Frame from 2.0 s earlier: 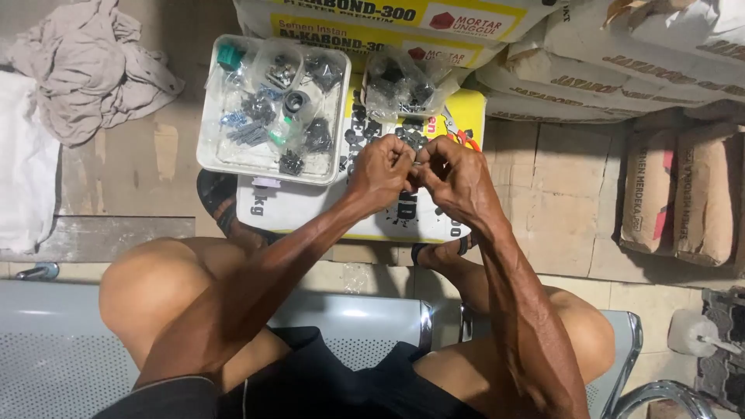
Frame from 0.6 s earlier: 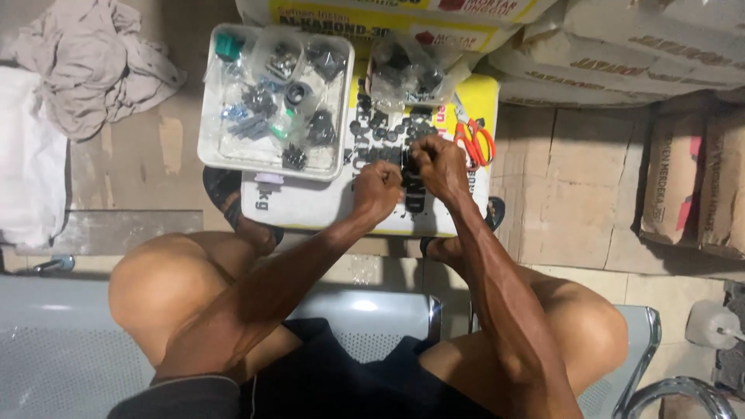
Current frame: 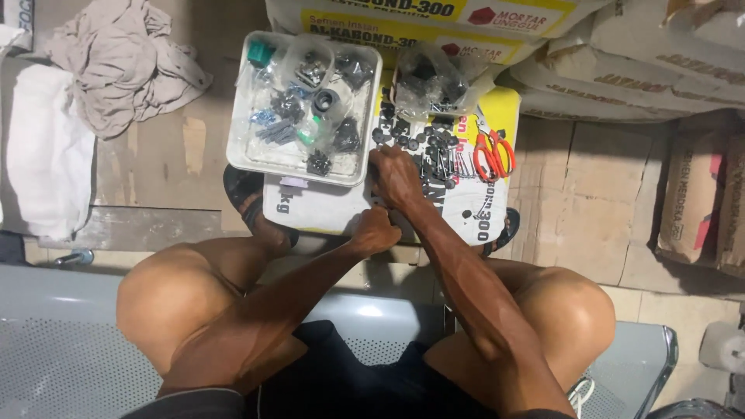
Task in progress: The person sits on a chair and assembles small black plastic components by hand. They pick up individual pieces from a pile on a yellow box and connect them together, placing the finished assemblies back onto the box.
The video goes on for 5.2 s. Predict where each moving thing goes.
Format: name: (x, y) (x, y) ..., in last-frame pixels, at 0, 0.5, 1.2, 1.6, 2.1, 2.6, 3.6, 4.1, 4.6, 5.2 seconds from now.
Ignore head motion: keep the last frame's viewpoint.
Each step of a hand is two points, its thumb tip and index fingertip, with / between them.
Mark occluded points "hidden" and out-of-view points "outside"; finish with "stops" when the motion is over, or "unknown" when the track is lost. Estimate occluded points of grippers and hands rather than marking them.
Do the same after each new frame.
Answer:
small metal screw: hidden (442, 153) (448, 160) (458, 163) hidden hidden hidden hidden hidden hidden
small metal screw: hidden hidden hidden hidden hidden hidden hidden (453, 180) (450, 172) (444, 161)
left hand: (396, 230)/(387, 229) (434, 147)/(438, 149) (441, 151)/(443, 154) (449, 145)/(451, 145) (423, 171)/(431, 174) (415, 189)/(415, 183) (392, 207)/(393, 205) (429, 175)/(435, 168) (433, 156)/(433, 151) (435, 160)/(442, 155)
right hand: (379, 181)/(374, 166) (447, 155)/(442, 142) (453, 158)/(453, 156) (463, 164)/(463, 163) (478, 204)/(478, 207) (447, 174)/(444, 175) (477, 211)/(470, 206) (461, 182)/(456, 165) (459, 177)/(451, 165) (456, 162)/(455, 146)

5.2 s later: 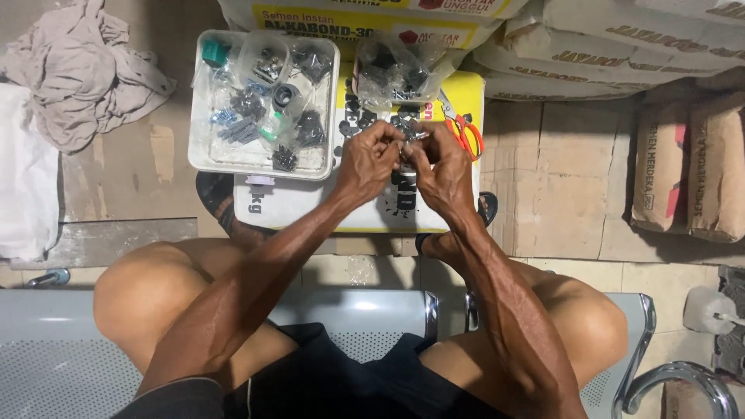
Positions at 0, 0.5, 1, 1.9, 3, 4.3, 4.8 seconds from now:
left hand: (396, 145)/(403, 141) (352, 111)/(357, 109) (357, 111)/(365, 107) (381, 180)/(387, 175) (383, 141)/(381, 136) (365, 131)/(366, 132) (383, 177)/(386, 175)
right hand: (414, 146)/(412, 130) (361, 156)/(365, 154) (361, 169)/(363, 165) (413, 153)/(411, 149) (407, 157)/(402, 150) (377, 156)/(375, 151) (412, 166)/(410, 166)

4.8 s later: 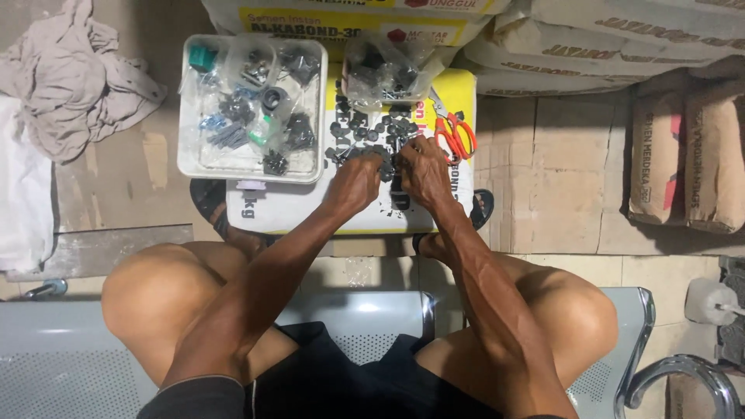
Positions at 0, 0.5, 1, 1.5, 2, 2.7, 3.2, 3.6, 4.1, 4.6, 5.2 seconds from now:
small metal screw: hidden (407, 146) (397, 154) (390, 155) (391, 147) (388, 138) hidden hidden hidden hidden hidden
left hand: (375, 177)/(378, 175) (381, 173)/(379, 179) (379, 141)/(381, 142) (377, 136)/(377, 131) (376, 134)/(377, 131) (378, 135)/(389, 137) (353, 140)/(358, 146) (373, 180)/(373, 182) (385, 185)/(386, 182) (377, 181)/(380, 175) (370, 150)/(370, 144)
right hand: (405, 165)/(402, 165) (410, 153)/(407, 143) (403, 160)/(400, 145) (398, 162)/(392, 151) (399, 153)/(394, 143) (390, 139)/(389, 129) (389, 151)/(385, 147) (400, 171)/(399, 166) (406, 173)/(405, 169) (403, 170)/(397, 164) (396, 163)/(388, 153)

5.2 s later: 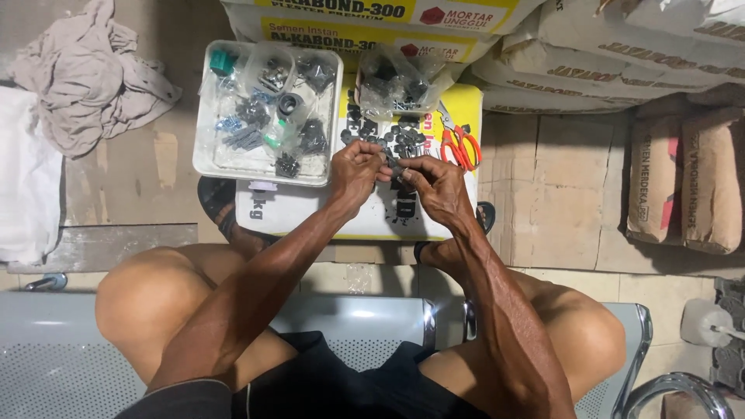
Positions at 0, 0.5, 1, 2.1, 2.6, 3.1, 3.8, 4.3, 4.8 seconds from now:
small metal screw: (399, 170) (402, 147) hidden hidden hidden hidden hidden hidden hidden
small metal screw: hidden hidden hidden hidden (420, 155) (406, 157) (401, 154) (396, 145) hidden
left hand: (381, 156)/(381, 151) (394, 145)/(400, 142) (365, 128)/(371, 126) (393, 177)/(394, 180) (389, 169)/(392, 174) (385, 144)/(388, 141) (392, 152)/(397, 151) (387, 144)/(397, 141) (376, 154)/(378, 158)
right hand: (407, 169)/(399, 160) (404, 154)/(404, 137) (373, 164)/(372, 160) (420, 172)/(419, 166) (422, 162)/(420, 152) (410, 161)/(407, 149) (406, 157)/(400, 148) (398, 145)/(400, 137) (408, 155)/(402, 148)

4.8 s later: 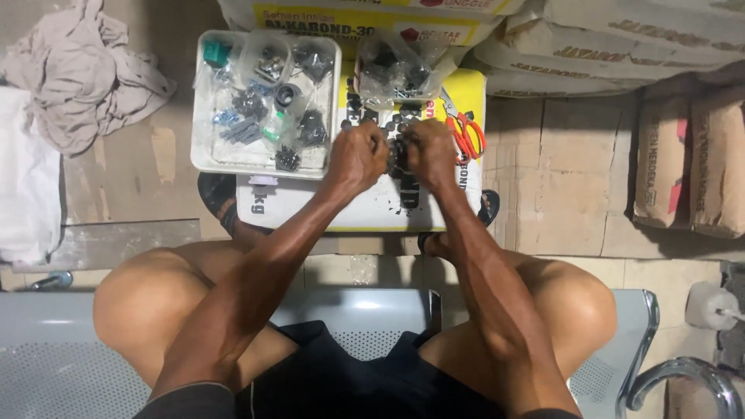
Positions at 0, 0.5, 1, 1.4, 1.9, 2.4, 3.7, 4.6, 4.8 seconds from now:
small metal screw: hidden hidden hidden (428, 148) (431, 144) (403, 160) (409, 136) hidden hidden
left hand: (379, 145)/(382, 148) (397, 179)/(402, 175) (392, 178)/(398, 175) (391, 181)/(392, 182) (382, 177)/(388, 174) (381, 141)/(386, 139) (401, 134)/(410, 131) (375, 202)/(373, 195) (372, 187)/(372, 180)
right hand: (411, 144)/(405, 137) (424, 166)/(422, 164) (420, 161)/(419, 160) (430, 153)/(424, 146) (432, 152)/(433, 137) (409, 162)/(402, 150) (411, 140)/(412, 125) (430, 160)/(426, 155) (428, 164)/(424, 163)

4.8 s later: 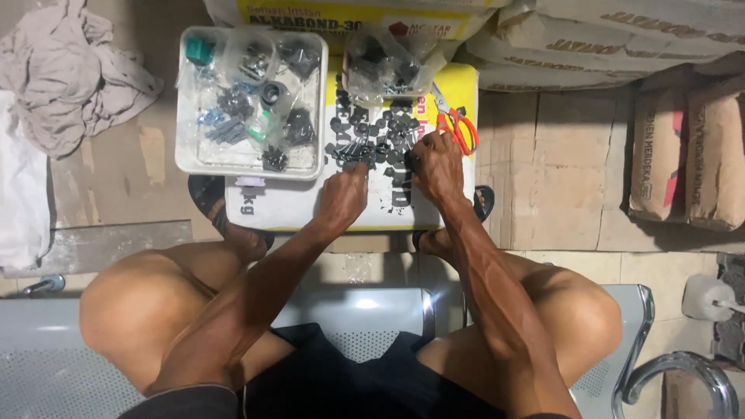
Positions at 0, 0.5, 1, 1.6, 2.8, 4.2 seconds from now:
small metal screw: hidden hidden (403, 161) (392, 157) (404, 151) (398, 140)
small black round washer: hidden hidden (385, 148) (384, 145) (392, 144) (390, 132)
left hand: (361, 185)/(361, 178) (364, 178)/(368, 175) (380, 151)/(385, 142) (379, 144)/(380, 138) (390, 136)/(390, 138) (384, 125)/(382, 119)
right hand: (418, 161)/(414, 159) (414, 160)/(412, 158) (407, 167)/(403, 150) (402, 163)/(392, 149) (414, 150)/(400, 143) (407, 142)/(402, 133)

